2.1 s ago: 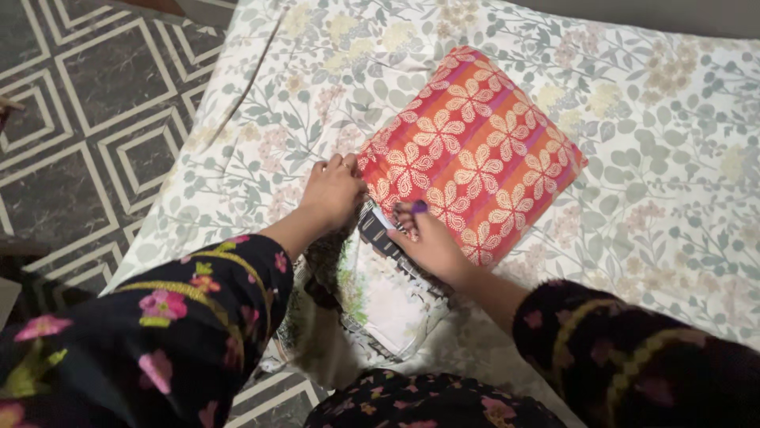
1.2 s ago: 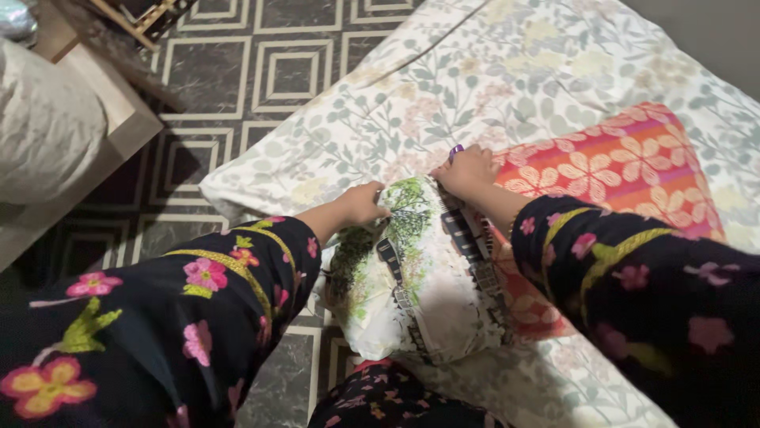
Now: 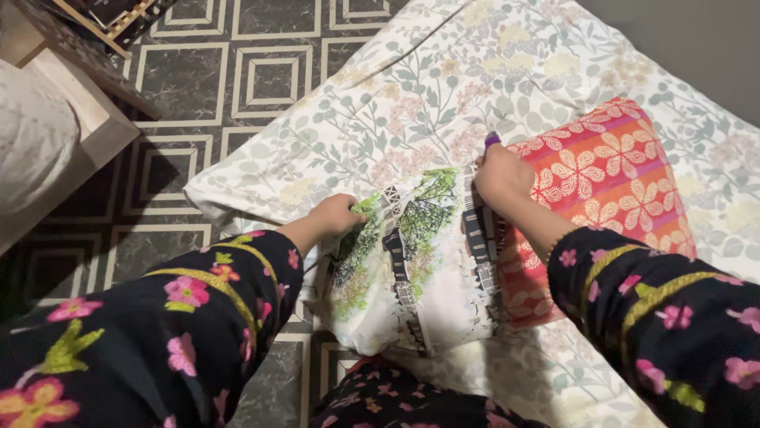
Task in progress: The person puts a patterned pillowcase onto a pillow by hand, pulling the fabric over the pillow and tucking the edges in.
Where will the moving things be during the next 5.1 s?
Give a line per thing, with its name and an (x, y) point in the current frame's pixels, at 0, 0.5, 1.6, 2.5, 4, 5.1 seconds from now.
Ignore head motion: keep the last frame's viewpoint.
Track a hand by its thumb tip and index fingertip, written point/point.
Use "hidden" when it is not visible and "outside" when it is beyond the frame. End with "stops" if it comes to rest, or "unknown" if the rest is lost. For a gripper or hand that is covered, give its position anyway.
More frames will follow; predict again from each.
red and orange floral pillow: (572, 208) (600, 236) (555, 201) (672, 252) (690, 219) (583, 168)
white and green printed pillowcase: (410, 262) (428, 249) (381, 236) (417, 291) (456, 253) (426, 248)
left hand: (366, 219)/(356, 203) (427, 147)/(414, 140) (382, 334)/(385, 319) (392, 285)/(383, 244) (486, 241)/(474, 170) (426, 225)/(411, 158)
right hand: (481, 163)/(490, 164) (545, 165)/(555, 168) (496, 274)/(496, 284) (515, 219)/(513, 212) (545, 181)/(548, 190) (456, 262)/(471, 255)

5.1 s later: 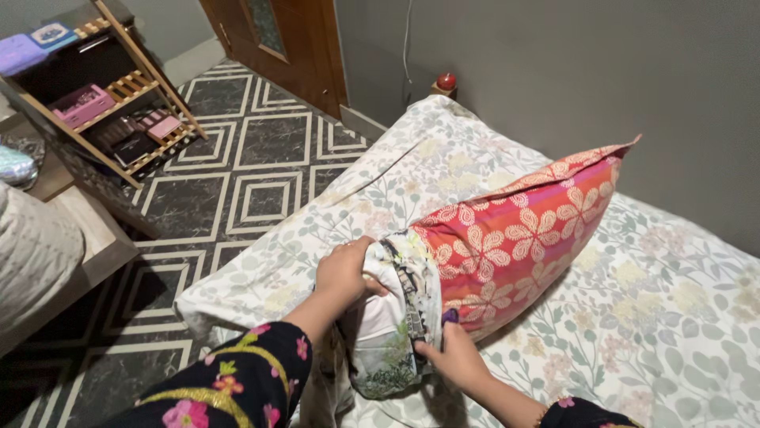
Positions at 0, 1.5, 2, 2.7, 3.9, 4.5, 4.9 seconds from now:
red and orange floral pillow: (505, 250) (447, 204) (448, 217) (450, 220) (447, 219) (510, 330) (452, 303)
white and green printed pillowcase: (389, 321) (382, 311) (375, 324) (377, 326) (359, 312) (340, 389) (331, 365)
left hand: (386, 297)/(373, 244) (347, 324)/(359, 274) (348, 324)/(353, 287) (338, 328)/(342, 296) (422, 329)/(382, 280) (350, 354)/(381, 315) (338, 355)/(313, 311)
right hand: (419, 337)/(434, 332) (460, 269)/(477, 274) (463, 343)/(474, 336) (474, 319)/(474, 324) (465, 286)/(465, 295) (423, 282)/(417, 291) (432, 321)/(428, 311)

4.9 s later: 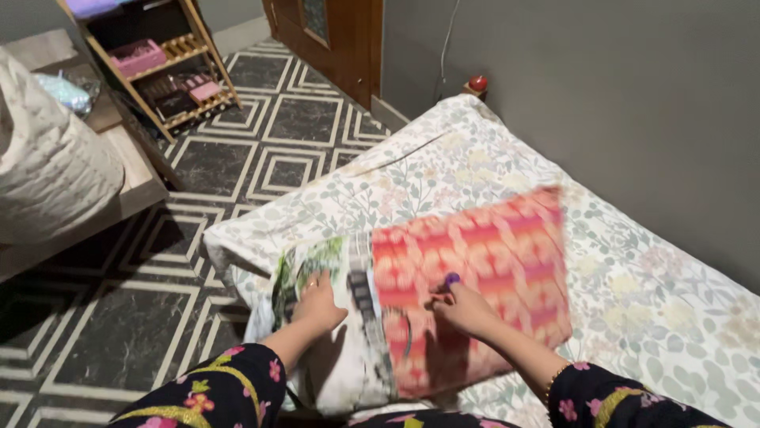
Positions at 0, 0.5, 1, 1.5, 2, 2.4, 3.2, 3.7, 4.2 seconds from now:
red and orange floral pillow: (457, 285) (446, 270) (446, 270) (446, 270) (446, 270) (446, 270) (446, 270) (446, 270) (460, 264)
white and green printed pillowcase: (332, 321) (318, 303) (331, 305) (326, 294) (326, 300) (320, 302) (323, 312) (326, 298) (331, 284)
left hand: (341, 313)/(324, 270) (354, 304)/(353, 306) (319, 303)/(322, 303) (300, 298)/(297, 302) (306, 304)/(307, 307) (330, 325)/(335, 328) (333, 325)/(341, 327) (346, 322)/(324, 278) (363, 349)/(365, 267)
right hand: (435, 299)/(433, 289) (437, 324)/(431, 308) (402, 291)/(419, 286) (431, 268)/(442, 273) (422, 262)/(432, 267) (423, 312)/(427, 306) (391, 338)/(404, 340) (392, 309)/(405, 318) (416, 252)/(409, 256)

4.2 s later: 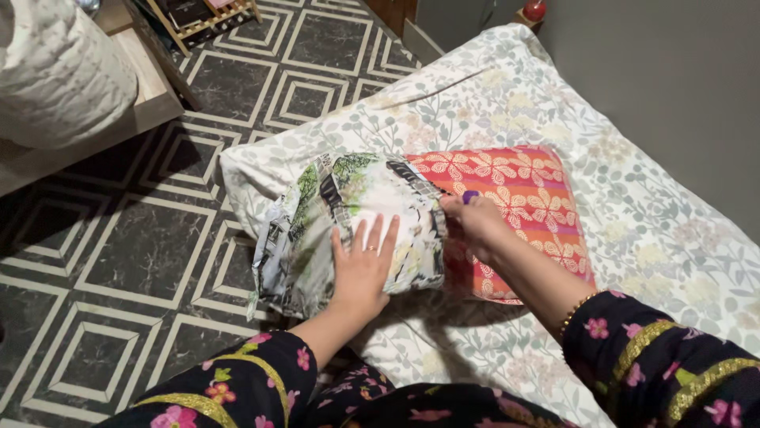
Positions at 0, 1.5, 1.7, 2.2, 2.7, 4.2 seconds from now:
red and orange floral pillow: (493, 220) (480, 321) (489, 333) (487, 342) (472, 350) (459, 363)
white and green printed pillowcase: (354, 232) (404, 183) (427, 185) (426, 187) (408, 202) (398, 222)
left hand: (384, 300)/(391, 217) (469, 226)/(453, 194) (473, 201)/(463, 174) (487, 211)/(482, 204) (464, 252)/(455, 245) (456, 288)/(455, 286)
right hand: (446, 204)/(438, 208) (492, 305)/(527, 289) (497, 306)/(552, 259) (497, 292)/(528, 264) (464, 298)/(499, 248) (435, 314)/(451, 282)

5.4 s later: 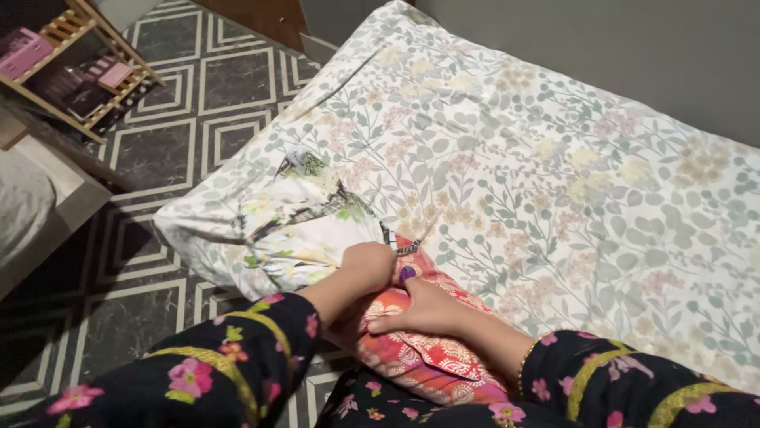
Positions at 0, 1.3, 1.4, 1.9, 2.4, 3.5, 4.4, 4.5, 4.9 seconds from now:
red and orange floral pillow: (418, 333) (462, 286) (454, 280) (458, 269) (456, 274) (480, 283) (464, 233) (467, 232) (507, 242)
white and green printed pillowcase: (311, 226) (366, 187) (344, 194) (343, 196) (336, 215) (314, 203) (340, 152) (339, 157) (343, 162)
left hand: (385, 268)/(381, 266) (420, 226)/(435, 211) (411, 227)/(425, 216) (396, 231)/(396, 236) (379, 251)/(365, 254) (358, 204)/(360, 205) (368, 169)/(365, 171) (376, 172)/(368, 173) (393, 180)/(375, 169)
right hand: (380, 325)/(391, 286) (486, 215)/(502, 215) (474, 238)/(496, 222) (474, 230)/(473, 191) (451, 231)/(451, 193) (441, 305)/(458, 244) (459, 245)/(467, 218) (465, 246)/(471, 225) (458, 250)/(471, 222)

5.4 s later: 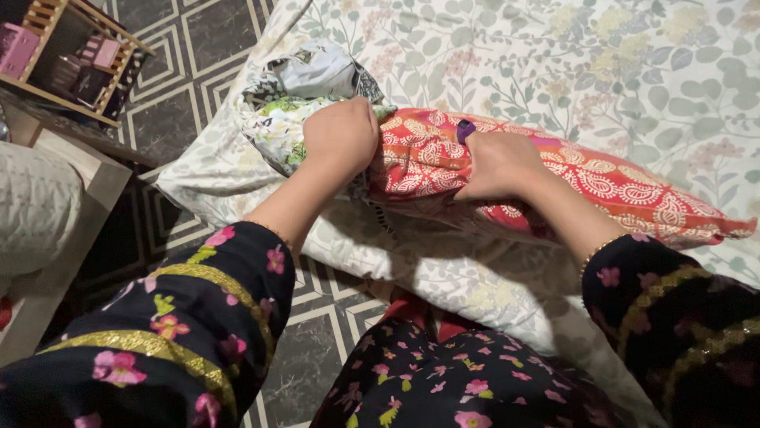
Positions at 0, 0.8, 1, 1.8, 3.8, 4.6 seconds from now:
red and orange floral pillow: (528, 181) (527, 211) (525, 218) (475, 262) (469, 278) (475, 272)
white and green printed pillowcase: (306, 113) (317, 133) (345, 165) (319, 191) (320, 229) (283, 204)
left hand: (369, 113)/(361, 123) (400, 134)/(393, 144) (453, 179)/(446, 186) (392, 196)/(372, 172) (153, 161)/(140, 172) (394, 183)/(374, 166)
right hand: (460, 200)/(480, 158) (465, 221)/(445, 184) (450, 238)/(450, 205) (439, 235)/(446, 185) (415, 192)/(438, 188) (418, 175)/(432, 195)

